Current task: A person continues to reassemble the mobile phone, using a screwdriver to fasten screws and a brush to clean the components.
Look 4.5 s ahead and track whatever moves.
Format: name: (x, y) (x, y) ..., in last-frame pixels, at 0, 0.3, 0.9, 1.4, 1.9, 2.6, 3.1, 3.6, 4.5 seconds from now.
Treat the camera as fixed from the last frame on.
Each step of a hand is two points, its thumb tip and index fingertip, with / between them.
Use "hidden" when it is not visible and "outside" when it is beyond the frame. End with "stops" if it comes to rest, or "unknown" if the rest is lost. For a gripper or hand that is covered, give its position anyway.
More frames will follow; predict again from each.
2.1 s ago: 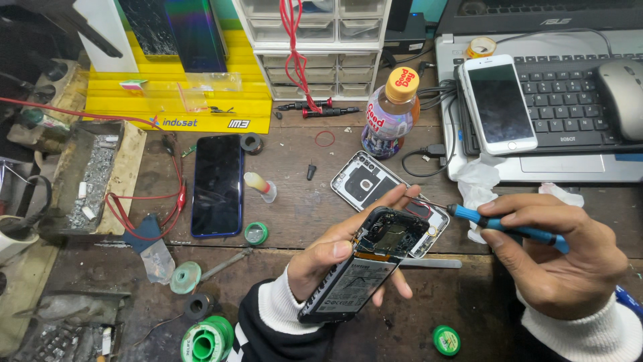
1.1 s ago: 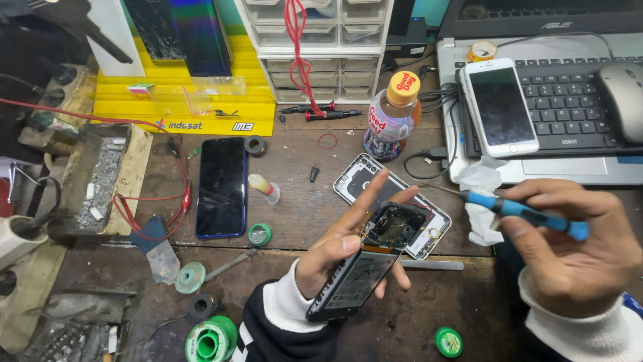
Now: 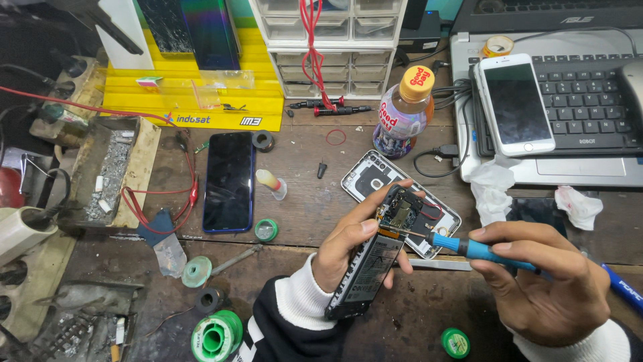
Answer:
blue-handled screwdriver: (468, 248) (467, 247) (497, 229) (496, 226) (488, 225) (486, 224) (483, 226) (485, 225) (483, 230)
right hand: (473, 265)/(509, 254) (472, 264)/(507, 255) (508, 241)/(552, 234) (505, 240)/(543, 230) (500, 241)/(533, 213) (496, 238)/(534, 206) (493, 240)/(529, 206) (496, 236)/(522, 204) (492, 236)/(505, 208)

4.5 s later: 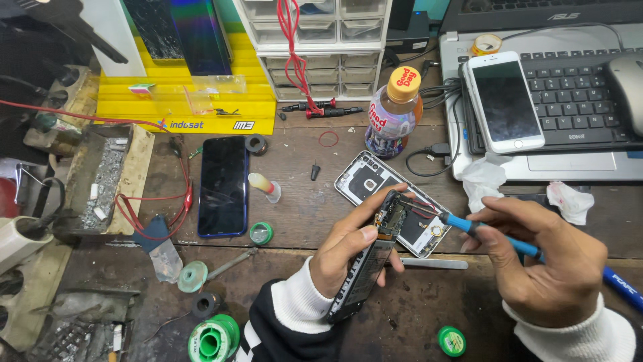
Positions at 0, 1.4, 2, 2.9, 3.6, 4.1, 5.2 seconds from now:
blue-handled screwdriver: (474, 228) (475, 228) (477, 239) (451, 246) (458, 246) (458, 240) (459, 247)
left hand: (377, 235)/(404, 191) (382, 237)/(408, 195) (358, 224)/(393, 184) (359, 224)/(394, 184) (367, 232)/(393, 185) (365, 227)/(388, 181) (375, 232)/(398, 188)
right hand: (483, 233)/(494, 205) (477, 233)/(479, 222) (464, 246)/(482, 233) (452, 258)/(452, 254) (463, 263)/(471, 237) (468, 257)/(482, 214) (450, 253)/(449, 236)

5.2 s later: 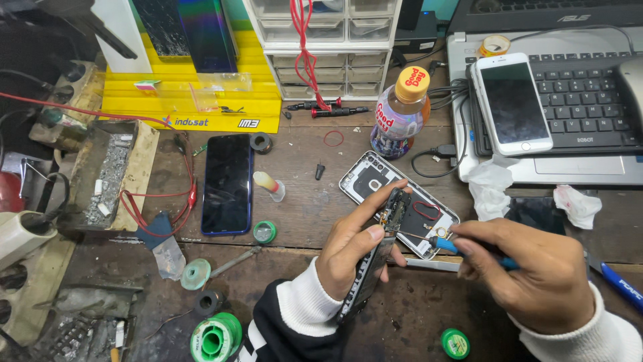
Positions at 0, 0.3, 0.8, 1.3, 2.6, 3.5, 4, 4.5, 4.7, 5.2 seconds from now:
opened black smartphone with exposed battery: (375, 253) (374, 253) (376, 251) (377, 254) (376, 252) (366, 244) (341, 231) (340, 232) (341, 233) (375, 268)
blue-handled screwdriver: (466, 249) (464, 249) (463, 247) (465, 250) (460, 249) (482, 228) (466, 216) (436, 219) (454, 212) (487, 211)
left hand: (382, 232)/(405, 188) (383, 232)/(406, 188) (383, 233)/(406, 188) (385, 234)/(407, 190) (384, 233)/(406, 189) (366, 223)/(383, 176) (319, 207)/(332, 157) (317, 210)/(331, 158) (321, 209)/(336, 159) (373, 259)/(399, 175)
right hand: (456, 255)/(456, 238) (456, 255)/(454, 240) (455, 255)/(452, 239) (457, 253)/(452, 239) (448, 262)/(448, 242) (477, 241)/(481, 224) (464, 226)/(468, 218) (439, 233)/(440, 227) (454, 224)/(456, 220) (493, 220)/(497, 216)

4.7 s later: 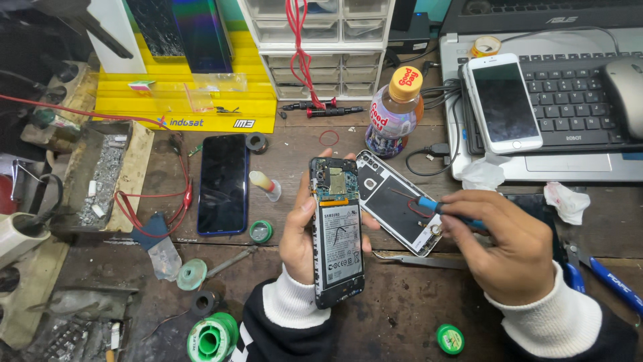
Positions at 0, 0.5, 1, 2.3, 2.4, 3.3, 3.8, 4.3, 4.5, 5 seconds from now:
opened black smartphone with exposed battery: (337, 231) (370, 264) (373, 260) (373, 257) (372, 257) (372, 257) (373, 257) (373, 257) (374, 258) (354, 241)
blue-handled screwdriver: (447, 209) (478, 208) (478, 205) (479, 206) (478, 206) (479, 207) (479, 208) (478, 207) (478, 207) (501, 210)
left hand: (317, 208)/(331, 158) (368, 255)/(393, 173) (366, 251)/(404, 182) (367, 249)/(405, 186) (366, 249)/(405, 186) (368, 249)/(406, 187) (369, 247)/(405, 186) (370, 249)/(407, 187) (371, 248)/(403, 184) (336, 221)/(374, 174)
right hand: (447, 221)/(448, 217) (484, 216)/(488, 212) (484, 217)/(488, 212) (486, 215)/(489, 210) (485, 215)/(488, 210) (485, 215)/(488, 210) (484, 216)/(488, 211) (484, 216)/(488, 211) (484, 216)/(488, 211) (513, 218)/(550, 202)

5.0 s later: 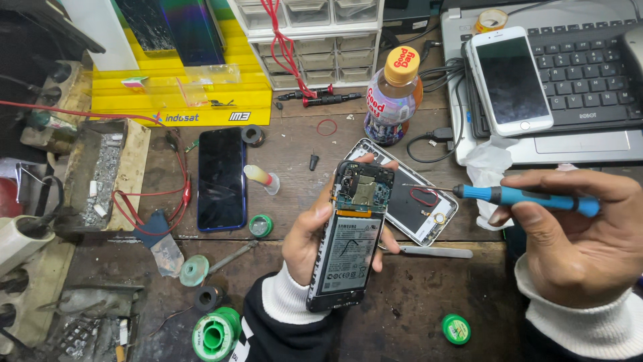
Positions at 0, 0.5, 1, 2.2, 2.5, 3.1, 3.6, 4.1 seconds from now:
opened black smartphone with exposed battery: (351, 234) (365, 244) stops
blue-handled screwdriver: (505, 196) (498, 197) (494, 198) (470, 200) stops
left hand: (331, 214)/(370, 163) (358, 226)/(398, 179) (358, 226)/(397, 179) (365, 221)/(391, 174) stops
right hand: (519, 205)/(559, 187) (514, 206)/(550, 194) (508, 206)/(544, 193) (483, 212)/(490, 195) (482, 212)/(486, 197) (478, 215)/(477, 197) (476, 213)/(478, 194) (472, 213)/(479, 195)

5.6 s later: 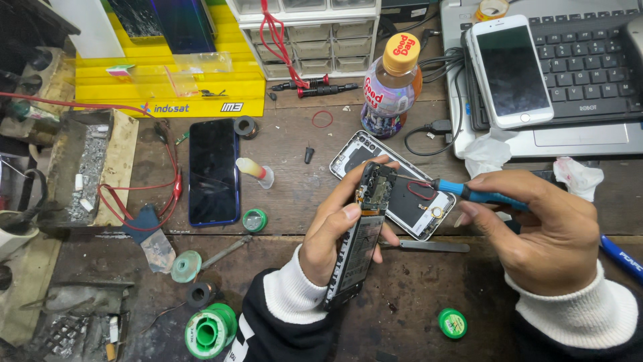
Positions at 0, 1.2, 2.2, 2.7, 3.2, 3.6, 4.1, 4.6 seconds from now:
opened black smartphone with exposed battery: (362, 233) (339, 221) (371, 260) (370, 256) (372, 256) (366, 246) stops
blue-handled screwdriver: (466, 191) (465, 200) (500, 188) (496, 190) (493, 191) (512, 186) (493, 203) (490, 203)
left hand: (359, 214)/(385, 165) (319, 198)/(338, 144) (360, 250)/(404, 167) (360, 246)/(414, 177) (369, 248)/(413, 176) (364, 225)/(402, 171) (366, 221)/(405, 177) (368, 223)/(405, 177)
right hand: (465, 206)/(481, 190) (469, 207)/(469, 198) (505, 192)/(514, 180) (502, 194)/(511, 182) (496, 195)/(506, 186) (528, 200)/(547, 186) (509, 217)/(527, 200) (505, 218)/(521, 202)

